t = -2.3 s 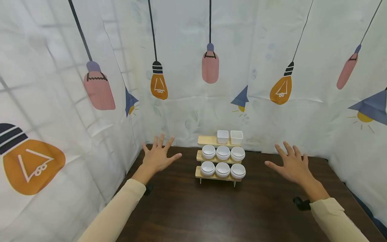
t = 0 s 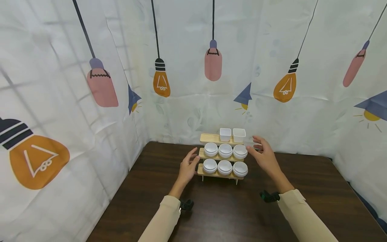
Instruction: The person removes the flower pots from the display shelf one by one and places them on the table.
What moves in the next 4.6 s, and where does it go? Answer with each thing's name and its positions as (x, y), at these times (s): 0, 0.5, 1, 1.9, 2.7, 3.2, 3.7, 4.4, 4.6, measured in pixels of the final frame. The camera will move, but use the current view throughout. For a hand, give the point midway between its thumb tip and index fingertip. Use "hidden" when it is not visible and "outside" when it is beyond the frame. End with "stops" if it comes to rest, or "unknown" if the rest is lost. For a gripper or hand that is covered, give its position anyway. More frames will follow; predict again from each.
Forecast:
right hand: (246, 141) (241, 135) (237, 132) (234, 131) (234, 131) (234, 131) stops

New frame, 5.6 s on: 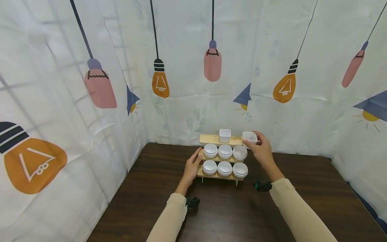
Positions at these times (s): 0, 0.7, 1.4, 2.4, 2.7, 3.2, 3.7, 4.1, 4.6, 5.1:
white square flower pot: (250, 138) (253, 142) (257, 147) (258, 154) (258, 155) stops
right hand: (244, 136) (249, 140) (252, 145) (253, 152) (253, 154) stops

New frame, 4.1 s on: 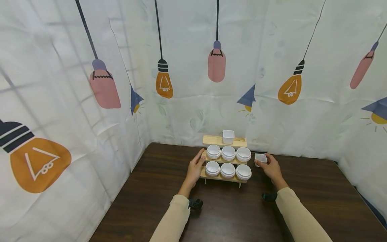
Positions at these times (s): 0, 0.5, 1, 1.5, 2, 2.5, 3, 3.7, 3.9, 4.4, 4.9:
right hand: (256, 158) (256, 158) (256, 157) (256, 157) (255, 158) (256, 157) (258, 157) (263, 160) (266, 161) (270, 155) (259, 144)

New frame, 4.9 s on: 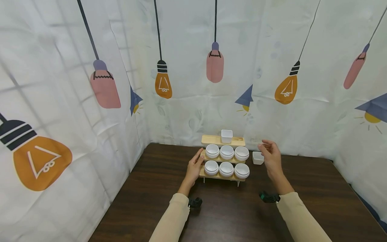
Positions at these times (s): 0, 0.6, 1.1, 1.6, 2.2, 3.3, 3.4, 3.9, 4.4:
right hand: (256, 143) (246, 135) (237, 130) (232, 129) (227, 129) (221, 134) stops

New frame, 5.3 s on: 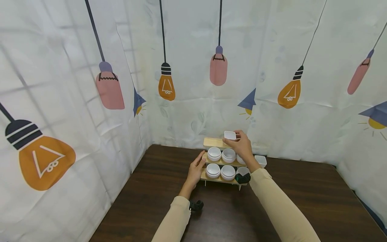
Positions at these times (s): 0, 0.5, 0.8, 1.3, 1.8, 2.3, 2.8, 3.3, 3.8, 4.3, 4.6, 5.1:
white square flower pot: (230, 136) (234, 136) (237, 136) (241, 139) (245, 140) (250, 142) (254, 142) (260, 143) (264, 145) (269, 147) (271, 149) (275, 152)
right hand: (223, 136) (228, 136) (230, 136) (236, 138) (239, 139) (244, 141) (250, 141) (255, 141) (260, 143) (264, 146) (267, 148) (271, 150)

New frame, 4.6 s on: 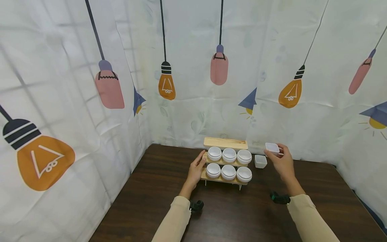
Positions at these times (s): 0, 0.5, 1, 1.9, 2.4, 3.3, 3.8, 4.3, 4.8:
white square flower pot: (272, 149) (275, 151) (278, 155) (279, 158) (277, 160) (276, 163) stops
right hand: (268, 147) (271, 150) (274, 153) (276, 158) (275, 159) (273, 163) stops

